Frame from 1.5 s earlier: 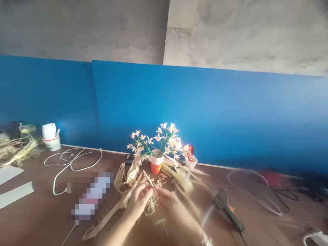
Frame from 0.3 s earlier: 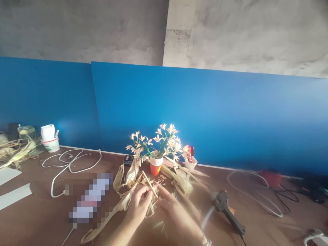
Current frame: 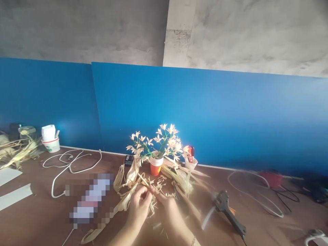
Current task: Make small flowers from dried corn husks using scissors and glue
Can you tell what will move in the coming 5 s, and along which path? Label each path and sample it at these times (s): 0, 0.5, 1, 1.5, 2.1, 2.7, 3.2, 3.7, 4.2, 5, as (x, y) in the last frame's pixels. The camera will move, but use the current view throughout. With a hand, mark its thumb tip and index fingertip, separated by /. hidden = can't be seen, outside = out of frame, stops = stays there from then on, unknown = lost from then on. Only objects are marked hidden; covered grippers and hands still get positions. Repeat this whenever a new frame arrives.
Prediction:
thin corn husk strip: (147, 184) (166, 181) hidden hidden hidden hidden hidden hidden hidden hidden
left hand: (153, 191)/(151, 199) (145, 182)/(146, 186) (152, 191)/(154, 196) (146, 192)/(150, 187) (135, 194)/(146, 184) (161, 230)/(170, 222) (135, 184)/(141, 179) (140, 204)/(152, 204) (127, 187)/(129, 183) (126, 176)/(126, 177)
right hand: (155, 204)/(148, 189) (178, 202)/(169, 184) (163, 190)/(162, 195) (168, 191)/(164, 194) (177, 192)/(173, 195) (168, 192)/(168, 197) (163, 206)/(163, 212) (167, 192)/(166, 197) (185, 200)/(178, 200) (180, 201)/(176, 196)

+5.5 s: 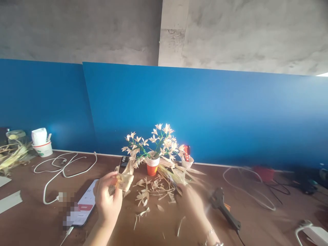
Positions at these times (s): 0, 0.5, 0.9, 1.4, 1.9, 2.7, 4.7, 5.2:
wide dried corn husk: (125, 180) (124, 181) (136, 188) (135, 185) (129, 183) (136, 180) (131, 182) (132, 184)
dark scissors: (179, 191) (164, 199) (162, 193) (165, 188) (163, 190) (161, 193) (155, 201) (157, 202)
left hand: (118, 180)/(118, 180) (130, 179)/(128, 179) (148, 191)/(146, 185) (150, 188)/(150, 188) (142, 184)/(141, 187) (149, 192)/(148, 194) (143, 183)/(142, 187) unknown
right hand: (180, 195)/(177, 189) (158, 197)/(158, 193) (153, 197)/(158, 192) (154, 194)/(159, 191) unknown

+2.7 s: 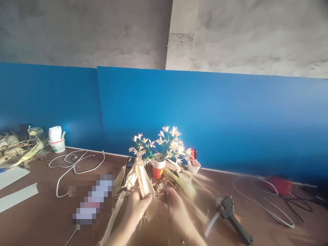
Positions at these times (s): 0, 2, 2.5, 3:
dark scissors: (167, 196) (161, 203) (162, 205) (162, 207)
left hand: (155, 194)/(154, 196) (149, 185)/(148, 188) unknown
right hand: (158, 201)/(160, 197) (157, 213)/(155, 216) (157, 213)/(155, 214) (162, 214)/(157, 205)

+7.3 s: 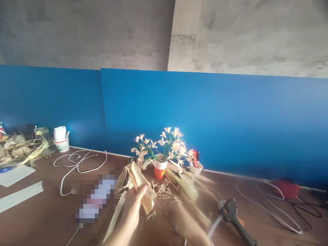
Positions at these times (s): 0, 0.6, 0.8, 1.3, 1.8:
wide dried corn husk: (140, 185) (140, 191) (141, 191) (142, 192) (137, 184)
dark scissors: (167, 216) (170, 220) (170, 220) (170, 220) (174, 192)
right hand: (163, 223)/(163, 225) (164, 220)/(162, 224) (163, 218)/(162, 221) (164, 219)/(163, 222) (166, 199)/(167, 198)

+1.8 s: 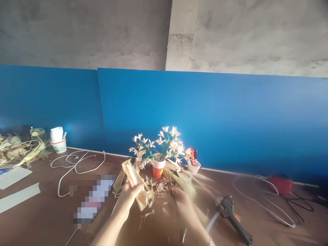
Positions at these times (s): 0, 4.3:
wide dried corn husk: (135, 183) (147, 197)
dark scissors: (172, 191) (165, 196)
left hand: (144, 184)/(142, 181) (152, 189)/(151, 189)
right hand: (164, 197)/(165, 197) (158, 197)/(158, 202)

